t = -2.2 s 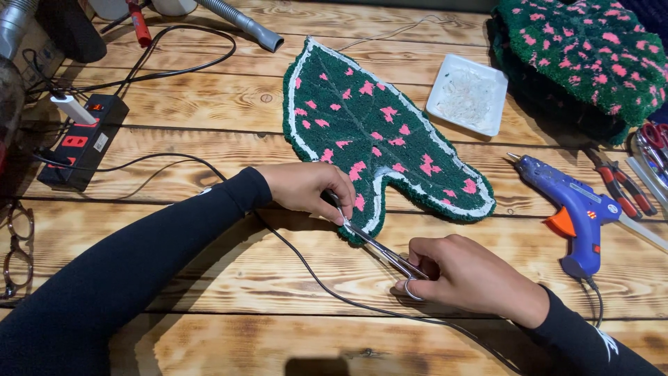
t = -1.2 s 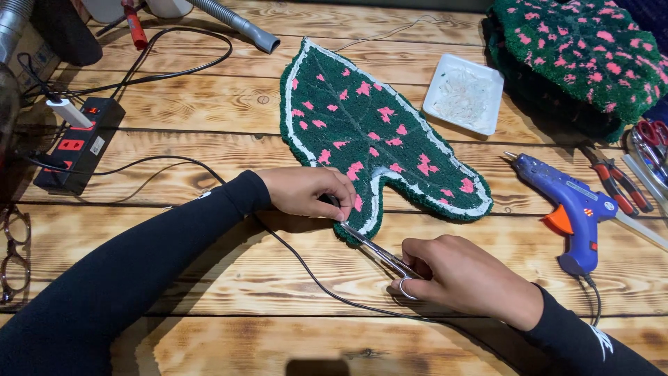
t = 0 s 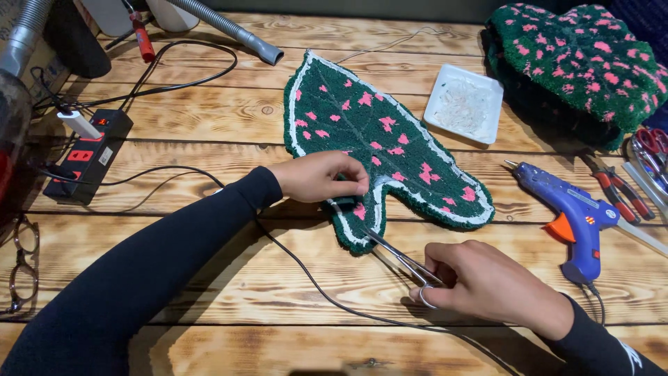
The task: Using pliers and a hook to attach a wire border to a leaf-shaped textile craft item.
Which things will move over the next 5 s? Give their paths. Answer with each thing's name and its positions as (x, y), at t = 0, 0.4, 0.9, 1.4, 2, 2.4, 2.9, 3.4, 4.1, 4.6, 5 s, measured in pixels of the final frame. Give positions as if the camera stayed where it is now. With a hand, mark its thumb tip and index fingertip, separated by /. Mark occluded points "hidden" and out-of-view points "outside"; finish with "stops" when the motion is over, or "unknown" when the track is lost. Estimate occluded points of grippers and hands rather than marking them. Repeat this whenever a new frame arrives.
long silver scissors: (408, 263) (475, 229) (537, 199) (547, 199) (526, 179) (498, 181) (508, 173) (526, 176) (561, 186) outside outside
left hand: (363, 193)/(361, 196) (403, 129)/(400, 136) (454, 96)/(454, 101) (456, 108)/(446, 108) (455, 116)/(443, 113) (425, 115)/(419, 115) (357, 123)/(351, 126) (473, 156)/(472, 145) (525, 144)/(520, 152) (549, 114)/(543, 134) (553, 113)/(545, 133)
right hand: (409, 297)/(437, 276) (472, 257)/(510, 253) (537, 225)/(561, 230) (545, 222)/(574, 225) (525, 205)/(550, 211) (495, 204)/(519, 213) (516, 204)/(522, 200) (525, 214)/(537, 194) (567, 207)/(568, 194) outside outside

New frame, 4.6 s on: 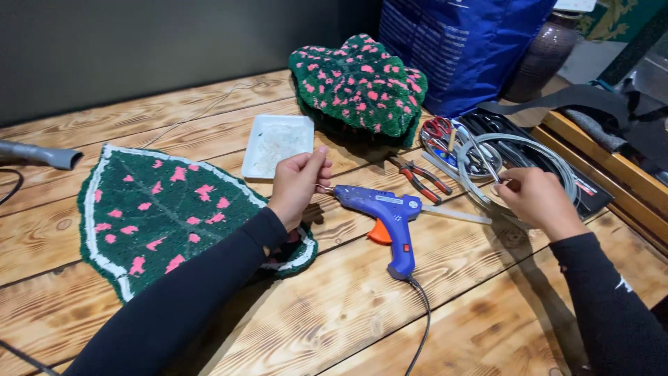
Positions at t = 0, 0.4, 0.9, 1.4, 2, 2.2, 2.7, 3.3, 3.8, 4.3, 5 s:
green tufted leaf with pink spots and white border: (179, 221) (179, 221) (179, 221) (179, 221) (179, 221) (179, 221) (194, 229) (166, 226) (84, 343) outside outside
long silver scissors: (487, 164) (492, 166) (474, 150) hidden hidden hidden hidden hidden hidden hidden hidden
red and black handled pliers: (417, 175) (417, 175) (417, 175) (417, 175) (417, 175) (400, 168) (411, 167) (322, 178) (318, 209) (314, 276) (327, 298)
left hand: (322, 149)/(329, 166) (328, 145)/(333, 163) (340, 144)/(343, 162) (321, 143)/(317, 152) (271, 211)/(263, 207) (158, 214)/(139, 205) (110, 252)/(105, 260) (78, 232)/(82, 221) (31, 253)/(61, 235) (121, 278)/(135, 265) (276, 301)/(278, 281)
right hand: (494, 187)/(500, 177) (501, 181)/(504, 176) (478, 155)/(479, 151) (443, 170)/(454, 167) (380, 193)/(388, 174) (396, 179)/(404, 165) (412, 182)/(430, 170) (321, 190)/(331, 200) (314, 214)/(327, 220) (315, 283)/(328, 289) (334, 296)/(336, 310)

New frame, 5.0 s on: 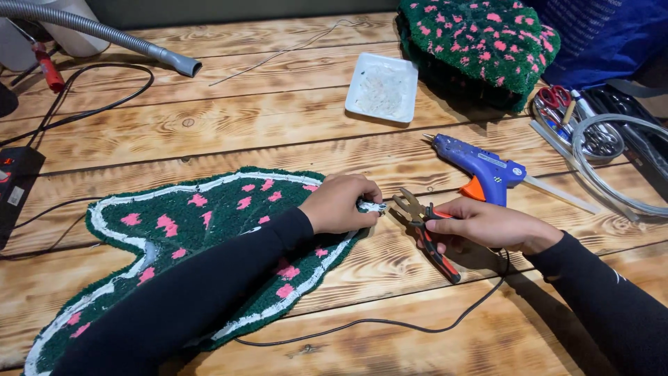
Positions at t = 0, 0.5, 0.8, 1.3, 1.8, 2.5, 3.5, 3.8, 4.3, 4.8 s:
green tufted leaf with pink spots and white border: (204, 238) (204, 235) (205, 236) (205, 237) (256, 263) (258, 235) (260, 253) stops
red and black handled pliers: (425, 223) (420, 224) (420, 223) (418, 223) (417, 223) (402, 175) (380, 167) (375, 164) (372, 163) (384, 160)
left hand: (374, 218)/(376, 202) (379, 215)/(374, 203) (383, 213)/(379, 204) (379, 218)/(377, 204) (372, 209)/(384, 203) (369, 165)/(372, 154) (362, 154)/(362, 143) (359, 151)/(358, 141) (357, 150)/(355, 141) (358, 150)/(342, 157)
right hand: (428, 226)/(424, 240) (422, 224)/(420, 241) (423, 221)/(423, 239) (422, 223)/(421, 240) (421, 222)/(413, 238) (399, 187)/(405, 203) (375, 177)/(387, 183) (369, 173)/(379, 183) (370, 177)/(377, 175) (379, 173)/(387, 181)

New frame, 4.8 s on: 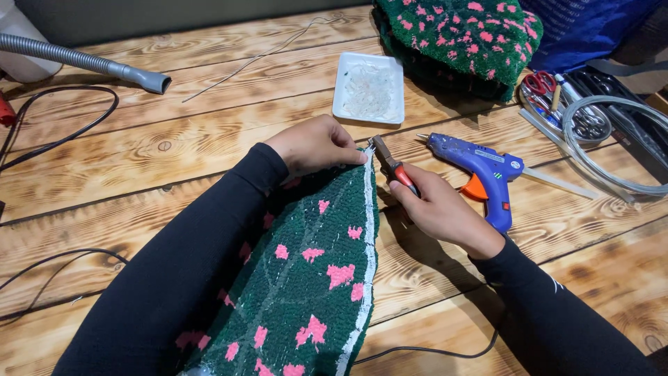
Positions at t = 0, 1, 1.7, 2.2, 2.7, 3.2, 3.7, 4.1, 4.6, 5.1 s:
left hand: (366, 161)/(347, 169) (366, 171)/(350, 174) (366, 166)/(367, 164) (367, 170)/(360, 174) (364, 173)/(354, 177) (364, 174)/(350, 177) (362, 171)/(352, 178) (364, 179)/(355, 176) (364, 172)/(366, 174) (367, 173)/(365, 178)
right hand: (392, 185)/(401, 193) (392, 192)/(402, 202) (399, 197)/(409, 208) (396, 196)/(406, 205) (389, 187)/(407, 206) (388, 190)/(407, 192) (395, 189)/(409, 182) (397, 192)/(410, 194) stops

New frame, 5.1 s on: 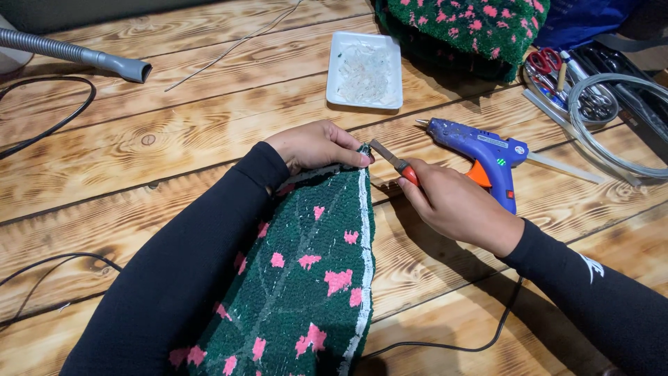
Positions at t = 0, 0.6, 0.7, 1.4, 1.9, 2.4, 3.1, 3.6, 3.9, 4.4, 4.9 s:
red and black handled pliers: (406, 171) (406, 171) (406, 171) (408, 172) (403, 171) (391, 164) (402, 180) (403, 175) (398, 180) (394, 179) (399, 186)
left hand: (367, 163)/(365, 168) (368, 169)/(358, 175) (367, 168)/(359, 175) (366, 164)/(359, 174) (362, 162)/(354, 174) (352, 160)/(346, 170) (350, 167)/(342, 176) (355, 165)/(348, 175) (357, 166)/(354, 174) (353, 170)/(348, 175) (346, 164)/(335, 173)
right hand: (399, 182)/(412, 183) (403, 182)/(415, 181) (404, 182)/(416, 180) (391, 181)/(416, 181) (388, 181)/(416, 176) (407, 172)/(413, 162) (407, 181)/(378, 195) (402, 172)/(395, 201) (386, 164)/(397, 202) (374, 182)/(401, 212) (381, 196)/(403, 218)

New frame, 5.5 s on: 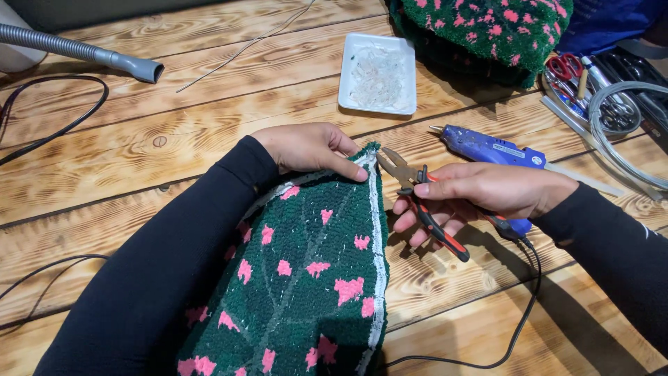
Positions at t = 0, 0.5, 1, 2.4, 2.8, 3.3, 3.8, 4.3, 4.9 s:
red and black handled pliers: (423, 195) (422, 190) (418, 185) (414, 174) (421, 174) (426, 178) (431, 176) (426, 176) (423, 179)
left hand: (364, 178)/(369, 180) (367, 166)/(363, 183) (367, 167)/(360, 185) (363, 172)/(356, 186) (366, 187)/(362, 193) (371, 187)/(362, 195) (376, 171)/(366, 191) (375, 174)/(366, 190) (382, 162)/(366, 192)
right hand: (419, 187)/(396, 210) (410, 183)/(408, 214) (403, 185)/(413, 212) (405, 193)/(413, 189) (427, 193)/(430, 185) (428, 201)/(425, 191) (432, 192)/(447, 198) (426, 190)/(445, 194) (421, 198)/(442, 197)

